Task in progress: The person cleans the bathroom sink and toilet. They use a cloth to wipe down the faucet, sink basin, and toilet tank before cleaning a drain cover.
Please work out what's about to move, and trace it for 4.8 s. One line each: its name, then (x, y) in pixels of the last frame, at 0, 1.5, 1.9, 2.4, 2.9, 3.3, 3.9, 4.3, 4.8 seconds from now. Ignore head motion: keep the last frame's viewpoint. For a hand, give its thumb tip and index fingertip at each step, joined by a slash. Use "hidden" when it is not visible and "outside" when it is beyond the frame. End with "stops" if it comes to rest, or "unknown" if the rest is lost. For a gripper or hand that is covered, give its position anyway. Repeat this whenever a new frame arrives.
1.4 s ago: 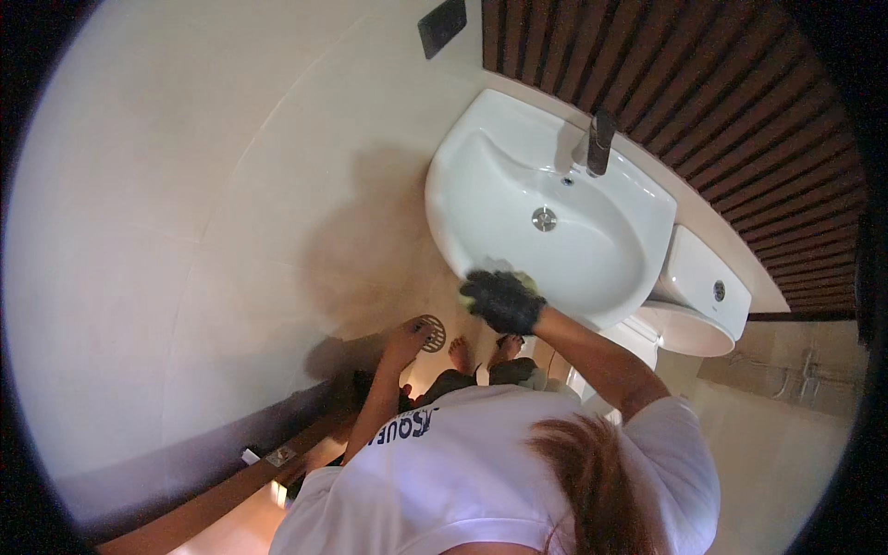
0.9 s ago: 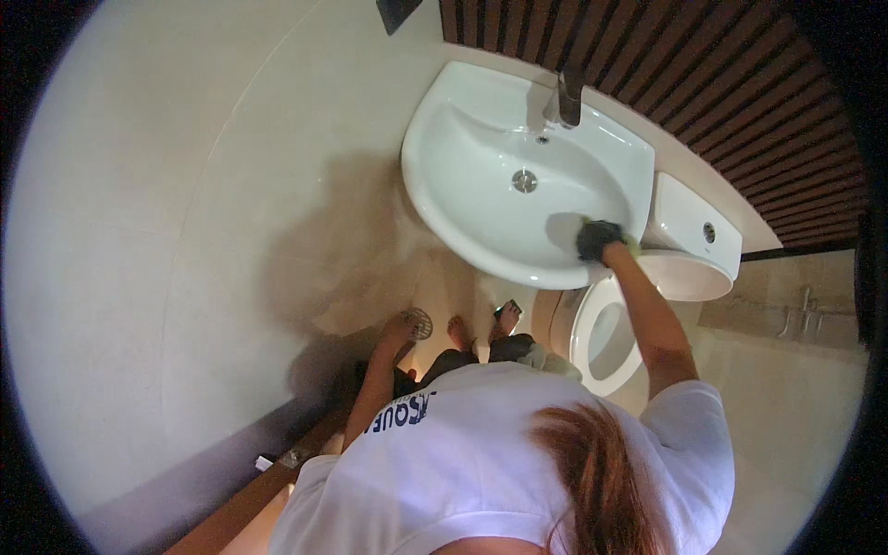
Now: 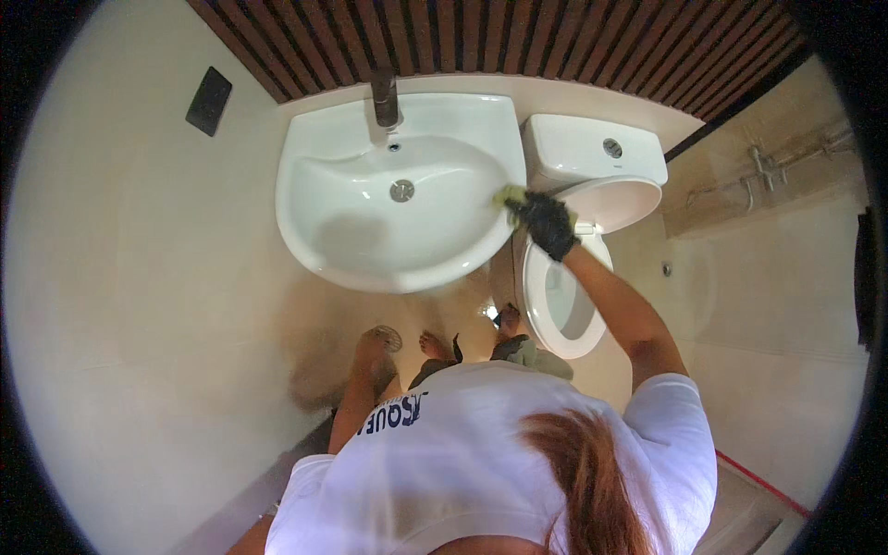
yellow-green cleaning cloth: (513, 203) (637, 296) (640, 261) (608, 158) (631, 171) (641, 143) (546, 151) (610, 185) (633, 139)
round metal drain cover: (386, 340) (550, 293) (548, 303) (552, 304) (552, 303) (554, 302) (561, 304) (560, 305) (567, 302)
left hand: (385, 343)/(381, 340) (552, 288)/(551, 299) (549, 295)/(550, 305) (552, 297)/(552, 306) (550, 297)/(549, 307) (553, 297)/(552, 306) (561, 297)/(558, 305) stops
right hand: (515, 214)/(507, 207) (638, 314)/(640, 303) (643, 264)/(640, 251) (608, 160)/(613, 157) (631, 168)/(627, 159) (626, 143)/(634, 141) (535, 161)/(527, 154) (624, 198)/(611, 191) (638, 123)/(637, 119)

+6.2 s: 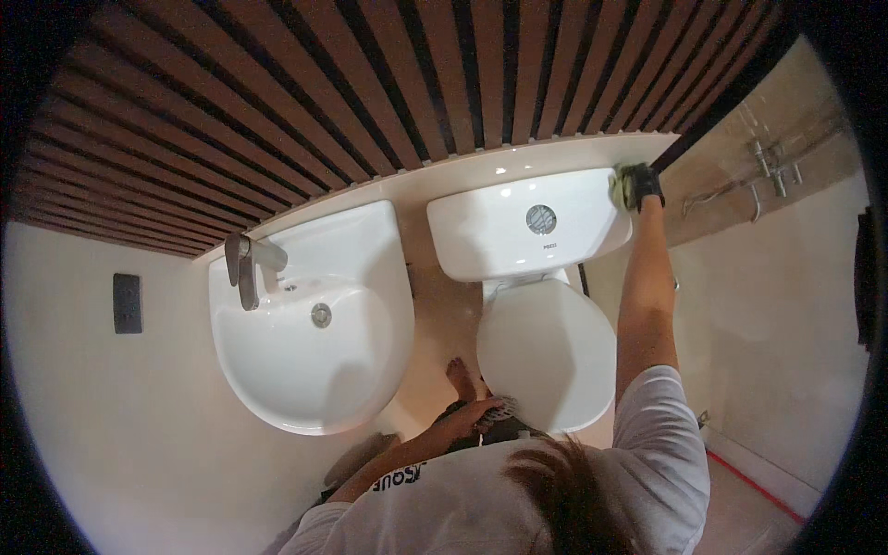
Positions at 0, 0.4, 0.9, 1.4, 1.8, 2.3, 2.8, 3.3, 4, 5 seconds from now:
yellow-green cleaning cloth: (624, 187) (536, 206) (480, 265) (618, 235) (487, 283) (508, 226) (364, 221) (419, 350) (396, 295) (382, 391)
round metal drain cover: (501, 408) (504, 408) (513, 404) (507, 409) (508, 412) (517, 406) (516, 408) (508, 416) (516, 409) (497, 297)
left hand: (499, 402)/(498, 412) (503, 407)/(507, 406) (510, 396)/(512, 402) (506, 402)/(508, 409) (509, 403)/(508, 412) (514, 399)/(517, 407) (514, 401)/(515, 410) (514, 398)/(515, 407) (515, 402)/(516, 412) (485, 302)/(494, 304)
right hand: (624, 176)/(624, 177) (494, 201)/(504, 188) (475, 285)/(456, 270) (621, 222)/(621, 207) (503, 264)/(494, 261) (499, 249)/(498, 224) (371, 229)/(365, 209) (400, 340)/(402, 327) (394, 307)/(386, 303) (386, 398)/(365, 364)

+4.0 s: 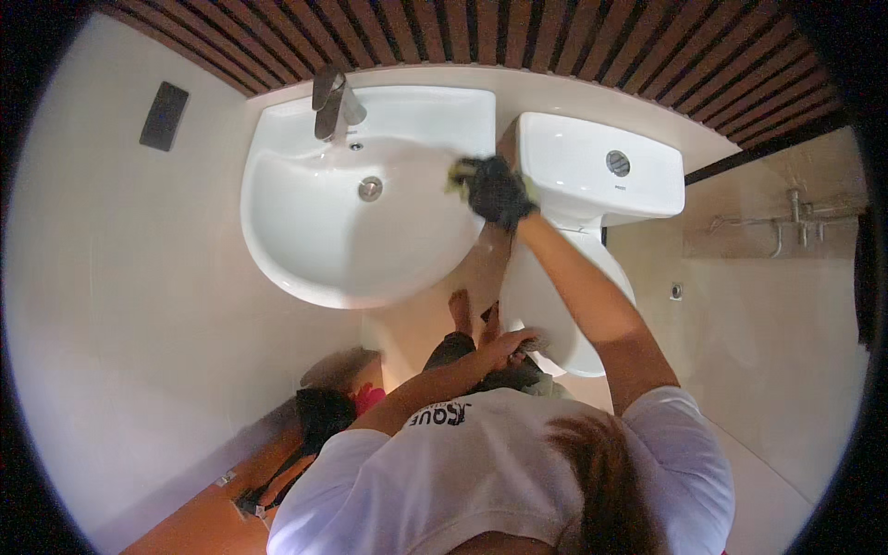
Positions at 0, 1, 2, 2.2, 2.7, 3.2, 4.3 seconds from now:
yellow-green cleaning cloth: (469, 180) (455, 270) (223, 367) (215, 320) (372, 378) (298, 409) (371, 399)
round metal drain cover: (533, 340) (554, 218) (403, 377) (390, 396) (413, 438) (450, 472) (425, 463)
left hand: (535, 332)/(532, 343) (542, 220)/(549, 225) (394, 376)/(402, 370) (382, 393)/(390, 388) (407, 438)/(412, 433) (446, 476)/(453, 473) (420, 467)/(427, 465)
right hand: (463, 191)/(455, 186) (468, 254)/(451, 216) (298, 284)/(279, 266) (270, 250)/(266, 231) (428, 252)/(425, 236) (328, 285)/(302, 262) (415, 278)/(411, 277)

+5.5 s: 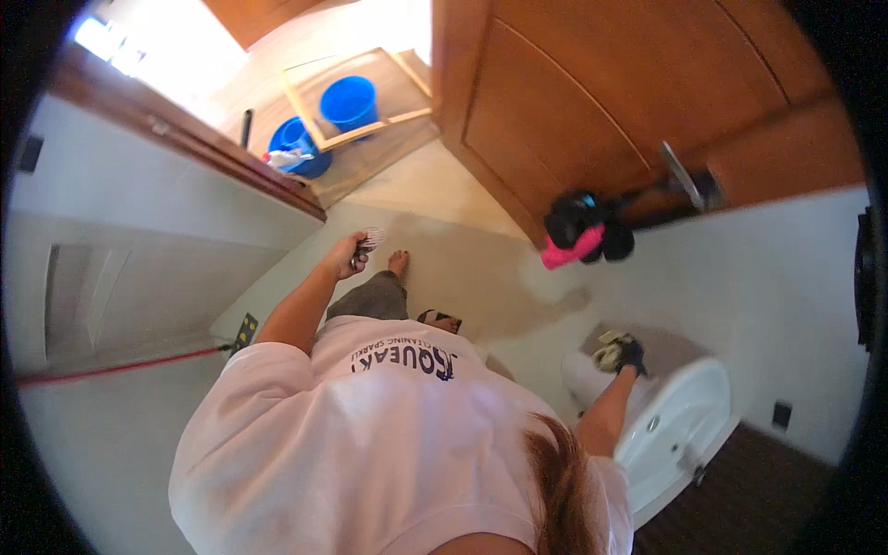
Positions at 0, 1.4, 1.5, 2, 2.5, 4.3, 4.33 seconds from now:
yellow-green cleaning cloth: (610, 351) (337, 114) (318, 120) (291, 107) stops
round metal drain cover: (368, 241) (305, 161) (316, 144) (305, 153) (304, 181) (251, 76) (249, 80)
rectangular wooden frame: (358, 97) (358, 97) (358, 97) (343, 97) (349, 91) (401, 7) (402, 9)
left hand: (360, 232)/(364, 241) (304, 158)/(312, 158) (308, 150)/(316, 148) (300, 160)/(308, 159) (297, 188)/(304, 187) (247, 81)/(254, 81) (246, 84)/(253, 84)
right hand: (616, 339)/(616, 336) (347, 113)/(348, 119) (339, 129)/(331, 127) (313, 151)/(318, 156) (308, 139)/(318, 137) (404, 10)/(411, 7) (406, 10)/(413, 6)

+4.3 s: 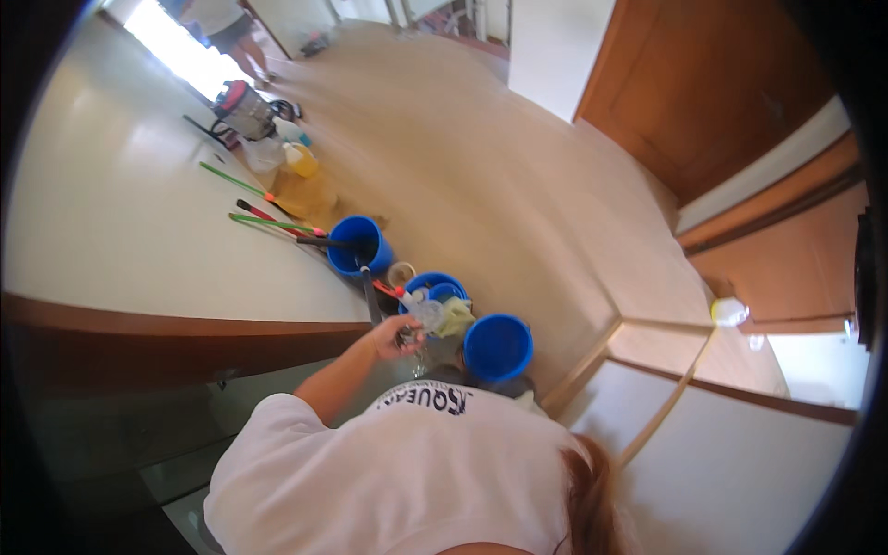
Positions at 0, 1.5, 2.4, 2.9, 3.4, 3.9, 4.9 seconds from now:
yellow-green cleaning cloth: (454, 318) (454, 318) (492, 263) (527, 221) (466, 285) (359, 386) (473, 393)
round metal drain cover: (426, 315) (398, 320) (541, 238) (489, 351) (436, 429) hidden hidden
rectangular wooden frame: (631, 382) (603, 405) stops
left hand: (415, 320)/(421, 326) (387, 330)/(407, 329) (543, 250)/(551, 250) (497, 354)/(502, 345) (436, 438)/(442, 428) (404, 455)/(383, 446) (529, 404)/(531, 389)
right hand: (610, 417)/(618, 419) (641, 395)/(648, 392) (587, 226)/(582, 214) (585, 187)/(579, 178) (473, 316)/(456, 307) (408, 473)/(396, 481) (519, 414)/(502, 441)

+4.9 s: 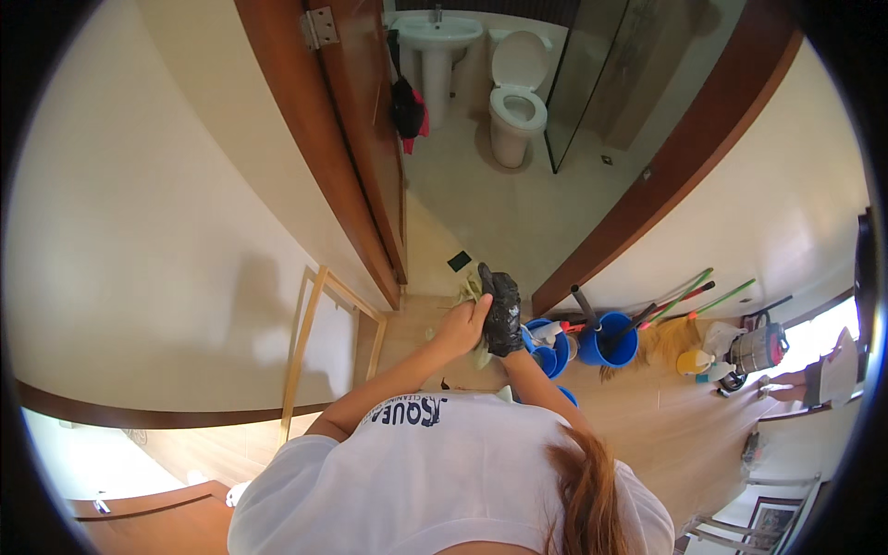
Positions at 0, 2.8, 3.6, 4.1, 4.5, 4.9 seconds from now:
yellow-green cleaning cloth: (475, 298) hidden hidden (396, 498) (382, 524) (388, 523)
round metal drain cover: hidden (366, 529) (350, 500) (340, 481) (383, 484) (381, 491)
left hand: (491, 304)/(483, 319) (365, 536)/(370, 522) (331, 510)/(350, 505) (335, 495)/(357, 482) (369, 500)/(381, 480) (365, 505)/(377, 490)

